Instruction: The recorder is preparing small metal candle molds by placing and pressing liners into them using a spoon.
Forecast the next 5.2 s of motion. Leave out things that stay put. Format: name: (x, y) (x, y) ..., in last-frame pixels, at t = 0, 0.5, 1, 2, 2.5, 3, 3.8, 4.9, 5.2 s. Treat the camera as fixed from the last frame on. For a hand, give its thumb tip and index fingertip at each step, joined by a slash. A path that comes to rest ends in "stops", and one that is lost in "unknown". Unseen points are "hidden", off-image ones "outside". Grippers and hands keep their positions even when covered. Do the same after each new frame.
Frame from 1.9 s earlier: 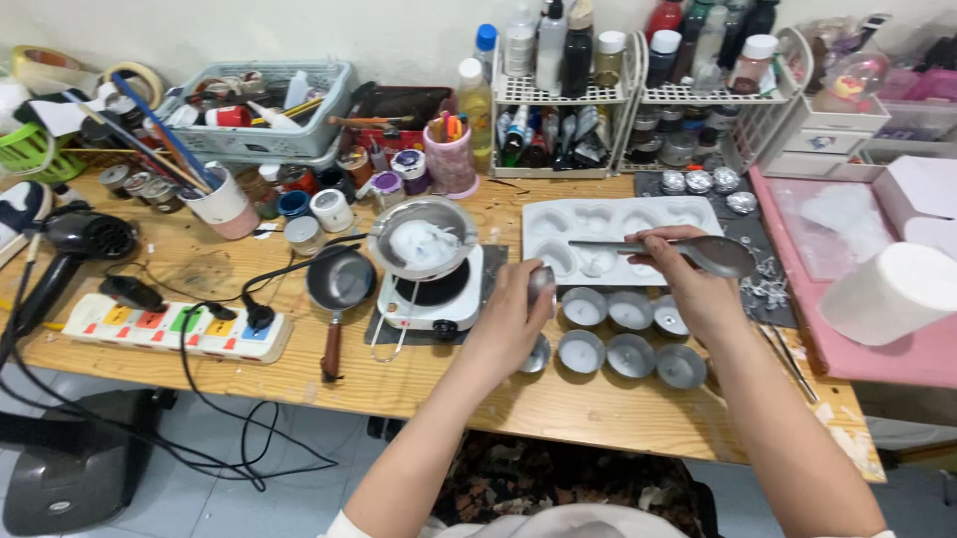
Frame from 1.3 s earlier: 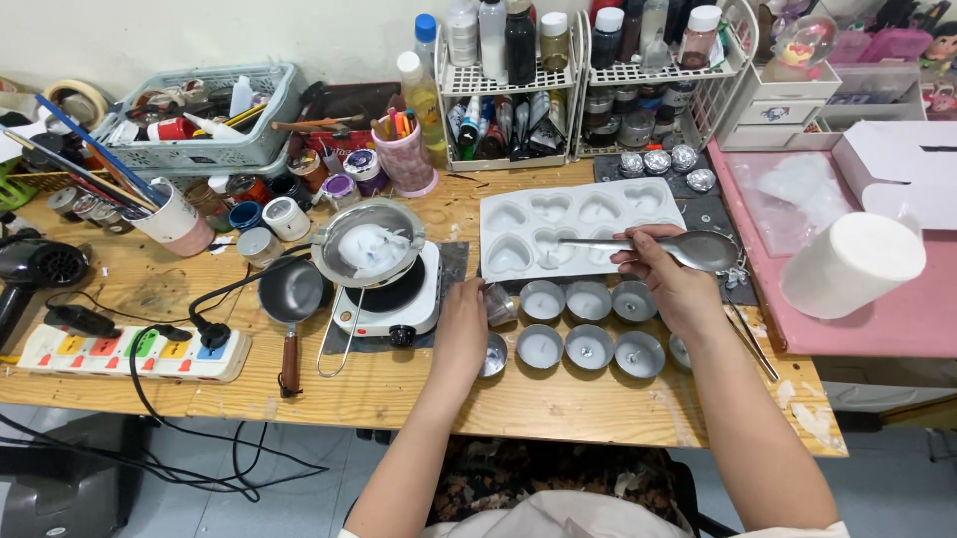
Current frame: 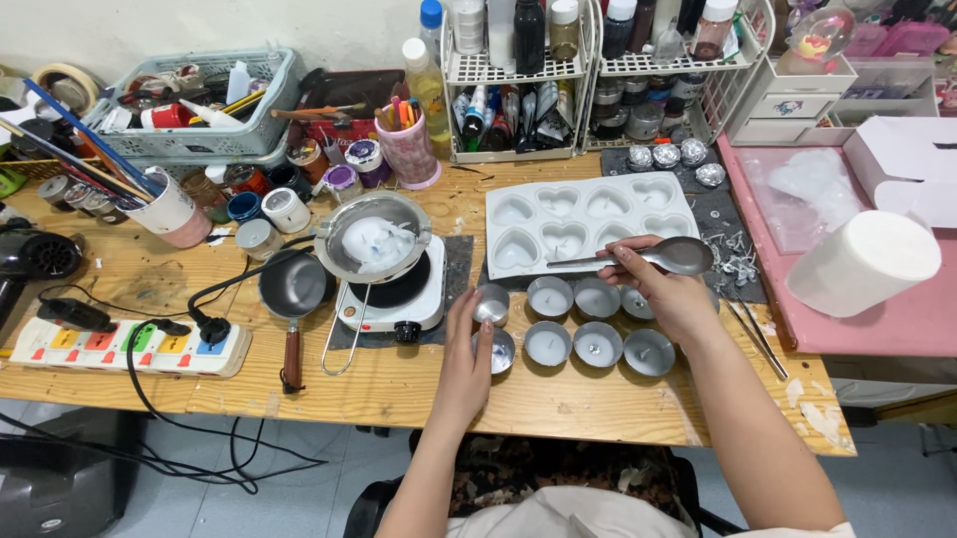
metal spoon: (646, 259) (639, 260) (647, 257) (679, 240) (645, 269) (651, 232) (575, 255) (508, 254) (511, 259)
small round metal candle mold: (547, 345) (547, 345) (547, 345) (539, 253) (539, 247) (524, 256) (520, 264) (508, 262) (512, 267)
left hand: (488, 321)/(481, 293) (495, 308)/(483, 278) (566, 379)/(529, 325) (568, 271)/(548, 228) (569, 270)/(542, 223) (498, 225)/(537, 234) (493, 236)/(522, 245) (473, 243)/(510, 239) (479, 245)/(518, 248)
right hand: (622, 250)/(613, 248) (617, 259)/(608, 253) (629, 252)/(619, 246) (667, 232)/(653, 224) (631, 261)/(620, 253) (669, 214)/(633, 236) (585, 262)/(580, 251) (539, 268)/(541, 260) (544, 274)/(544, 264)

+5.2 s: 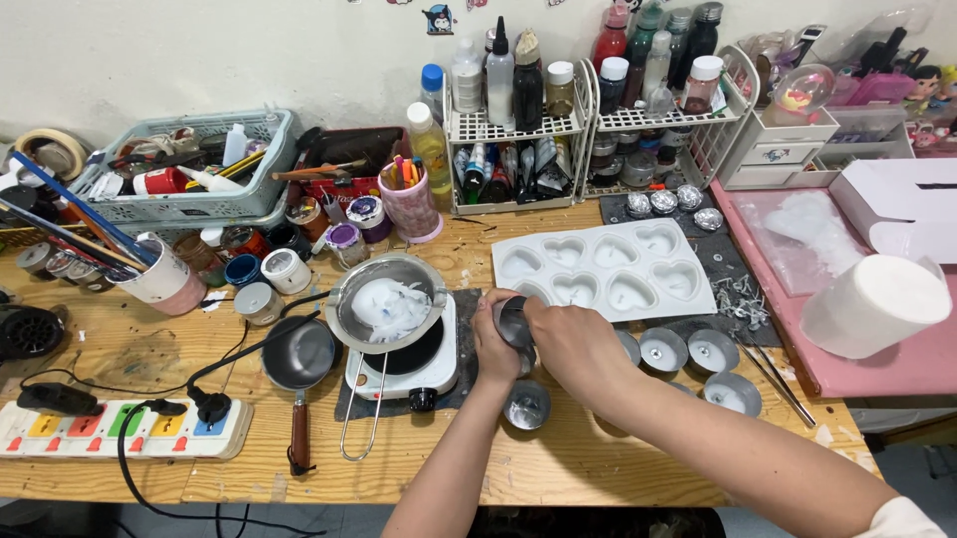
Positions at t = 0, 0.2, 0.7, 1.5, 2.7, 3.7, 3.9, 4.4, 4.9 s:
metal spoon: (516, 317) (517, 319) (528, 322) (542, 321) (541, 324) (544, 328) (538, 317) (539, 323) (539, 324)
small round metal candle mold: (514, 321) (517, 325) (528, 330) (540, 327) (537, 327) (541, 331) (534, 319) (537, 327) (538, 328)
left hand: (480, 301)/(519, 302) (486, 300)/(524, 306) (507, 300)/(535, 309) (519, 297)/(550, 312) (516, 300)/(543, 317) (527, 302)/(553, 316) (521, 297)/(543, 302) (522, 300)/(543, 313) (518, 303)/(551, 311)
right hand: (550, 331)/(550, 320) (554, 333)/(551, 322) (567, 323)/(566, 322) (582, 335)/(580, 327) (575, 338)/(567, 333) (581, 339)/(573, 332) (573, 331)/(564, 317) (574, 326)/(568, 319) (576, 320)/(577, 315)

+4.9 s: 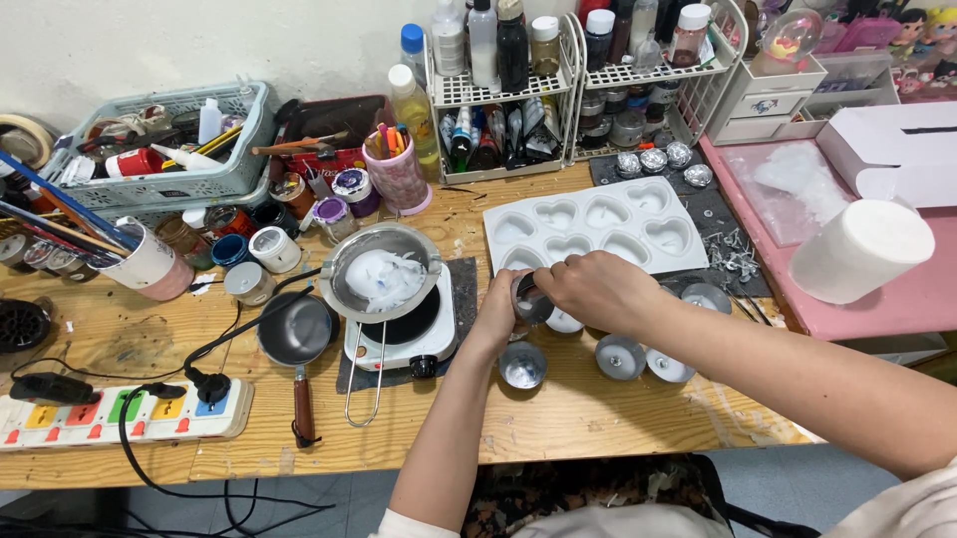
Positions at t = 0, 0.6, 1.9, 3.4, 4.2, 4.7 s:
metal spoon: (529, 291) (529, 303) (530, 286) (555, 302) (401, 239) (444, 224)
left hand: (507, 271)/(542, 278) (520, 273)/(541, 285) (499, 269)/(532, 281) (489, 260)/(523, 269) (503, 257)/(524, 266) (515, 267)/(515, 244)
right hand: (567, 285)/(567, 280) (576, 299)/(565, 284) (562, 302)/(568, 302) (532, 286)/(558, 318) (381, 273)/(430, 240) (380, 263)/(438, 227)

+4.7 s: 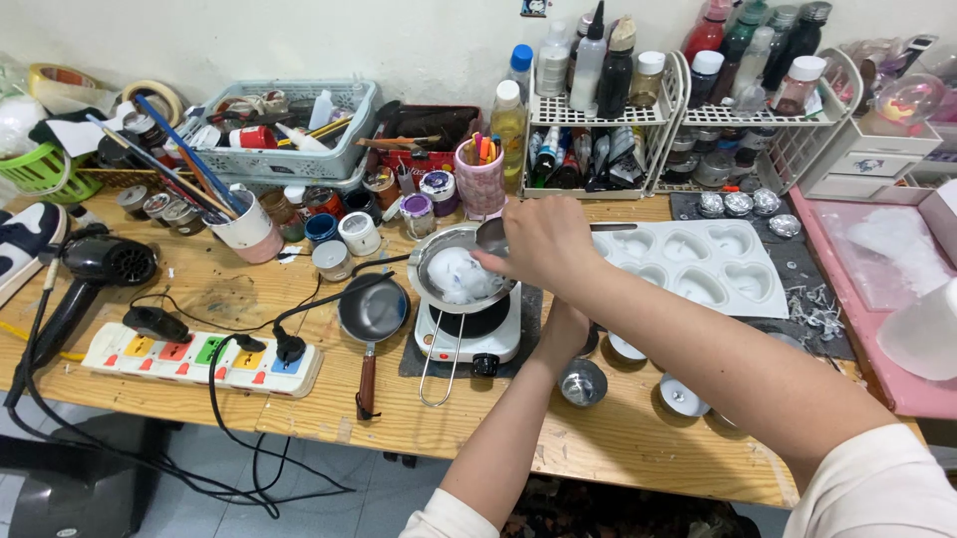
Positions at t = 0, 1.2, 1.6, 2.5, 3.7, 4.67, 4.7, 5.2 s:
metal spoon: (538, 232) (570, 247) (572, 248) (567, 239) (641, 295) (638, 294) (636, 293) (599, 285)
small round metal candle mold: hidden (595, 318) (593, 319) (594, 318) (588, 291) (589, 284) (592, 286) (583, 283)
left hand: (591, 286)/(594, 264) (567, 278)/(585, 295) (565, 277)/(582, 295) (569, 280)/(584, 302) (561, 268)/(593, 265) (553, 267)/(592, 258) (553, 268)/(591, 260) (549, 274)/(580, 257)
right hand: (472, 259)/(531, 234) (511, 259)/(555, 251) (509, 263)/(559, 253) (509, 241)/(545, 250) (661, 301)/(668, 299) (656, 301)/(669, 305) (652, 302)/(667, 306) (641, 306)/(637, 300)

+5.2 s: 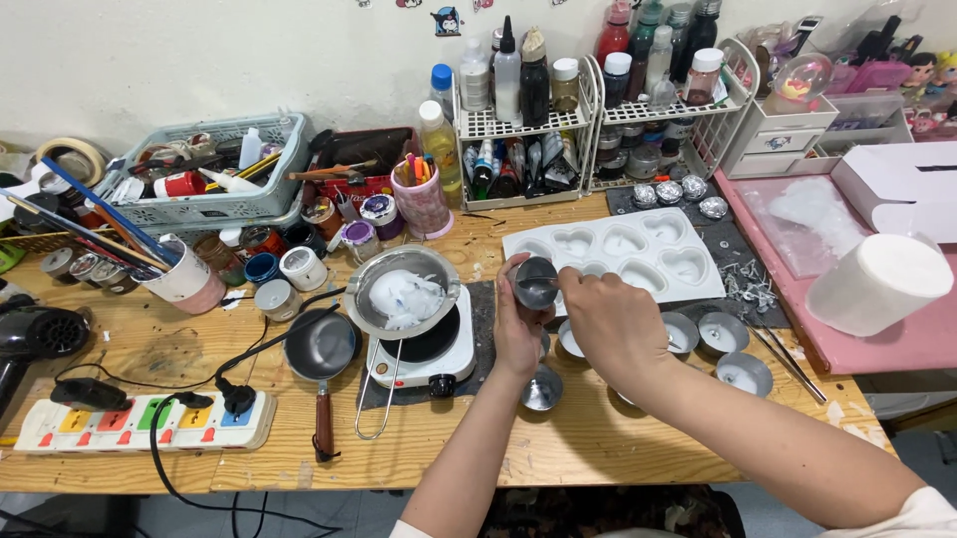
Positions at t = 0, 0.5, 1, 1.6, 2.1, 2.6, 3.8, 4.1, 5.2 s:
metal spoon: (547, 284) (525, 298) (541, 301) (547, 286) (524, 289) (539, 301) (609, 338) (623, 351) (567, 310)
small round metal candle mold: (534, 284) (525, 297) (539, 302) (529, 293) (523, 295) (540, 305) (565, 315) (562, 316) (548, 314)
left hand: (500, 279)/(528, 259) (490, 288)/(520, 272) (511, 287)/(539, 283) (514, 307)/(524, 272) (487, 297)/(515, 277) (512, 281)/(555, 288) (545, 291)/(565, 298) (538, 293)/(565, 298) (520, 283)/(556, 323)
right hand: (590, 299)/(585, 294) (564, 307)/(567, 298) (581, 301)/(583, 297) (553, 291)/(570, 295) (560, 309)/(559, 298) (579, 308)/(581, 305) (571, 320)/(595, 349) (572, 323)/(589, 353) (588, 321)/(592, 295)

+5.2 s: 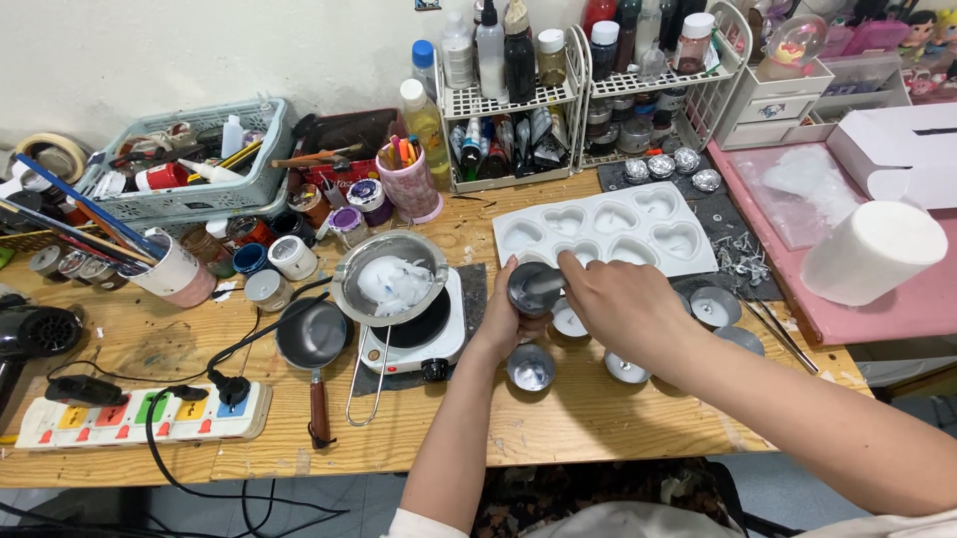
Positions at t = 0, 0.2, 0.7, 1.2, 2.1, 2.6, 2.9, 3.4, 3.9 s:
left hand: (505, 258)/(542, 297) (516, 259)/(545, 304) (527, 266)/(542, 313) (527, 264)/(534, 313) (513, 263)/(532, 304) (506, 261)/(533, 295) (515, 264)/(538, 300) stops
right hand: (571, 293)/(574, 267) (568, 306)/(582, 277) (567, 310)/(588, 295) (552, 317)/(576, 301) (547, 311)/(569, 299) (538, 301)/(572, 298) (546, 305)/(580, 302) (556, 310)/(591, 308) (558, 314)/(575, 305)

